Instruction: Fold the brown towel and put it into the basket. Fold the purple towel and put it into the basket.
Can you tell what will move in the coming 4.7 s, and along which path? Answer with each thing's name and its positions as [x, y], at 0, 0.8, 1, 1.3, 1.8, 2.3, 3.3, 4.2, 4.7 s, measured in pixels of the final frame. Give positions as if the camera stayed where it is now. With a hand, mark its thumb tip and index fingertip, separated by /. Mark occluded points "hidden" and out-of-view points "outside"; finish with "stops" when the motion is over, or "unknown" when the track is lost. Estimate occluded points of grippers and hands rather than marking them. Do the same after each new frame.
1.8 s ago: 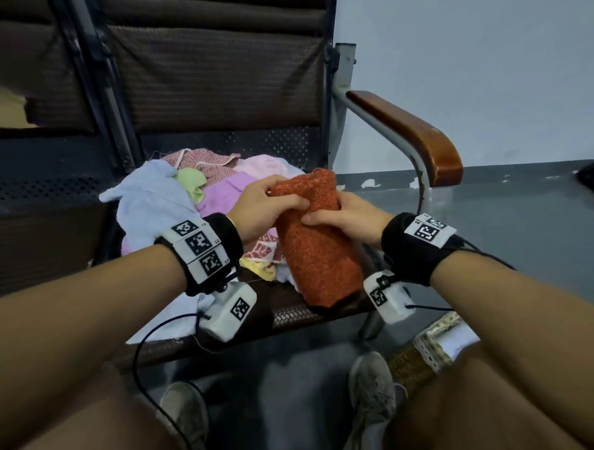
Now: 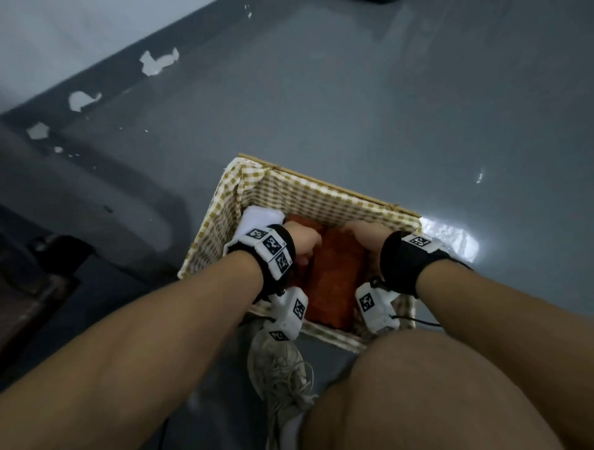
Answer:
left hand: [319, 243]/[315, 245] outside outside outside outside outside outside outside outside
right hand: [341, 229]/[344, 235] outside outside outside outside outside outside outside outside

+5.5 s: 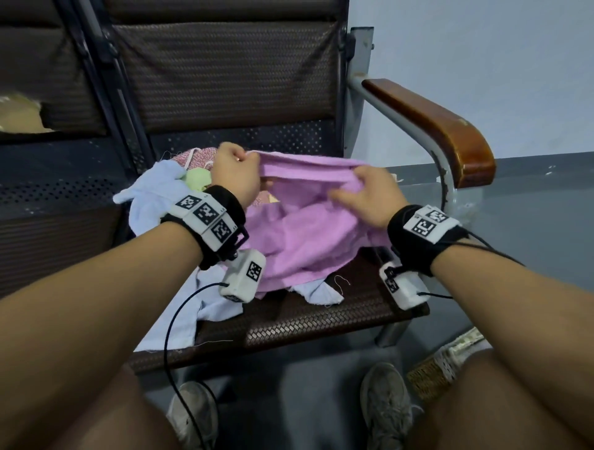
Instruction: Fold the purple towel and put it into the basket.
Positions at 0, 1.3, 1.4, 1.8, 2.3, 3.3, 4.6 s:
purple towel: [303, 223] [278, 238] [279, 237] [278, 207] [289, 124] [297, 185] [297, 248]
left hand: [250, 158]/[249, 158] [180, 190]/[194, 179] [182, 184]/[194, 182] [182, 121]/[187, 134] [146, 2]/outside [247, 103]/[248, 66] [266, 270]/[264, 280]
right hand: [329, 192]/[340, 198] [350, 222]/[342, 226] [362, 208]/[345, 214] [392, 161]/[370, 171] outside/[423, 21] [328, 103]/[296, 92] [342, 267]/[337, 274]

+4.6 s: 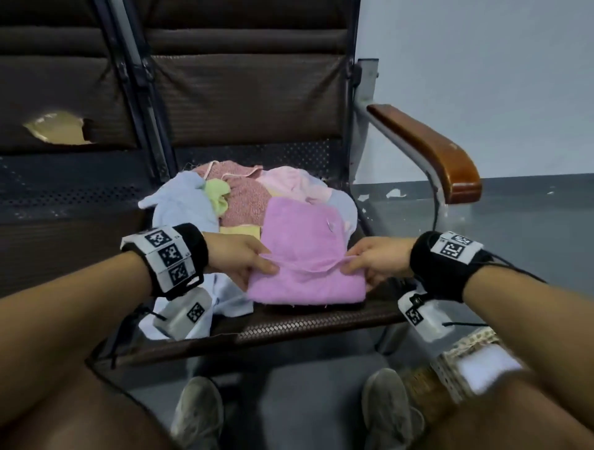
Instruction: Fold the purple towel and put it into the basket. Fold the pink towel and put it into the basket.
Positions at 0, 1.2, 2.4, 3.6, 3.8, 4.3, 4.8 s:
purple towel: [304, 252] [301, 239] [324, 241] [493, 376] [491, 378] [493, 361] [493, 361]
left hand: [277, 271]/[274, 280] [269, 258]/[271, 252] [315, 213]/[311, 207] [477, 356]/[462, 351] [482, 365]/[462, 356] [488, 309]/[487, 315] [305, 250]/[305, 248]
right hand: [343, 271]/[340, 278] [330, 255]/[331, 258] [313, 224]/[318, 203] [516, 363]/[515, 363] [506, 360]/[509, 363] [486, 306]/[481, 315] [321, 235]/[320, 240]

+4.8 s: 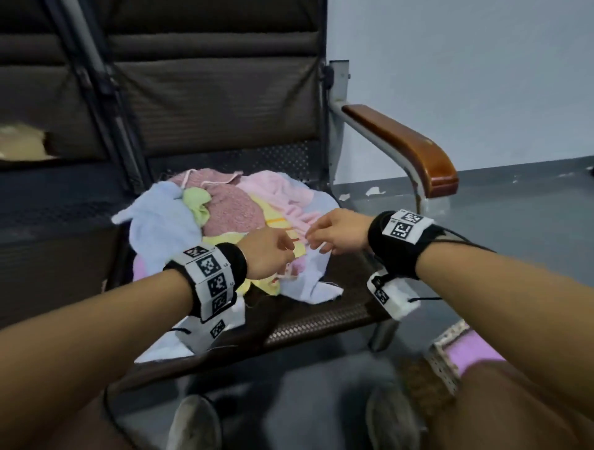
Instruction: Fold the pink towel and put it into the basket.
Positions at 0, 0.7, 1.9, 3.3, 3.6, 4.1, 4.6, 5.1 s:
pink speckled towel with white trim: [227, 206] [236, 213] [304, 220] [296, 217] [292, 174] [277, 208] [267, 216] [276, 210]
left hand: [294, 253]/[293, 251] [250, 241]/[249, 235] [248, 197]/[251, 204] [280, 168]/[276, 199] [270, 94]/[270, 136] [244, 154]/[258, 156] [213, 153]/[224, 144] [186, 158]/[194, 154]
right hand: [309, 237]/[307, 242] [267, 234]/[274, 244] [334, 191]/[332, 183] [293, 219]/[302, 227] [315, 138]/[298, 144] [275, 172]/[287, 183] [288, 200]/[293, 209] [304, 182]/[312, 180]

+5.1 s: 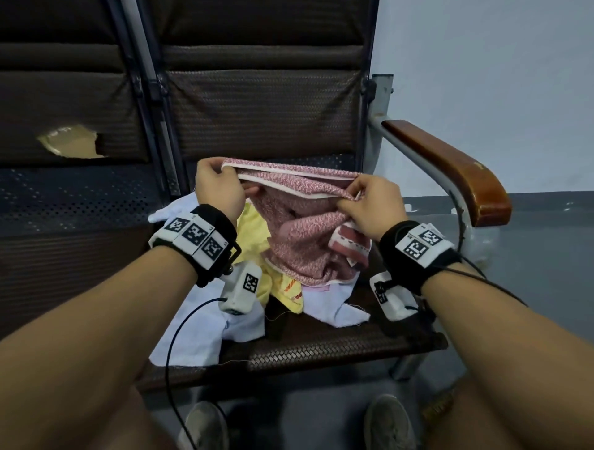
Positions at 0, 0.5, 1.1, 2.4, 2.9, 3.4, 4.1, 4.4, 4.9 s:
pink speckled towel with white trim: [304, 223] [301, 229] [306, 233] [308, 236] [311, 239] [311, 240] [312, 240] [312, 232] [323, 184]
left hand: [223, 168]/[230, 164] [226, 190]/[230, 178] [218, 190]/[230, 171] [237, 182]/[241, 193] [235, 185]/[247, 185] [236, 192]/[240, 192] [220, 194]/[230, 199] [222, 179]/[226, 203] [225, 72]/[222, 66]
right hand: [339, 200]/[346, 198] [330, 186]/[320, 211] [348, 230]/[342, 238] [358, 229]/[363, 228] [358, 242]/[361, 242] [364, 245]/[364, 249] [389, 228]/[374, 232] [406, 203]/[386, 193] [454, 83]/[455, 111]

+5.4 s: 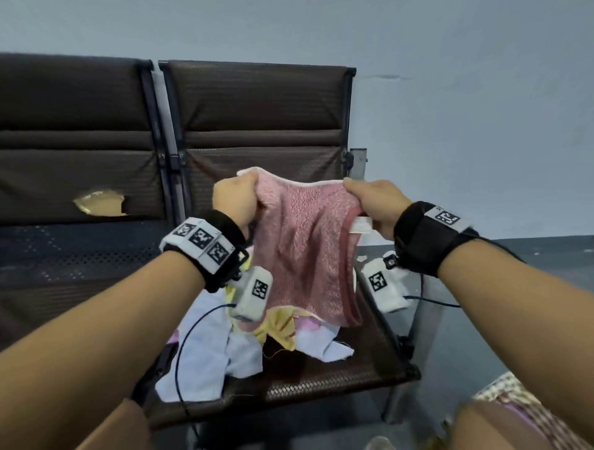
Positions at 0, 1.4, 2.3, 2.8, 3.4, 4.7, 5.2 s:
pink speckled towel with white trim: [304, 249] [312, 198] [302, 297] [297, 297] [302, 304] [375, 301] outside
left hand: [257, 172]/[263, 187] [288, 193]/[278, 185] [273, 272]/[273, 271] [290, 330]/[288, 303] [270, 286]/[266, 298] [376, 318]/[359, 295] outside/[551, 449]
right hand: [339, 179]/[341, 200] [346, 188]/[340, 189] [326, 271]/[326, 265] [312, 331]/[305, 299] [324, 292]/[326, 294] [389, 270]/[377, 270] outside

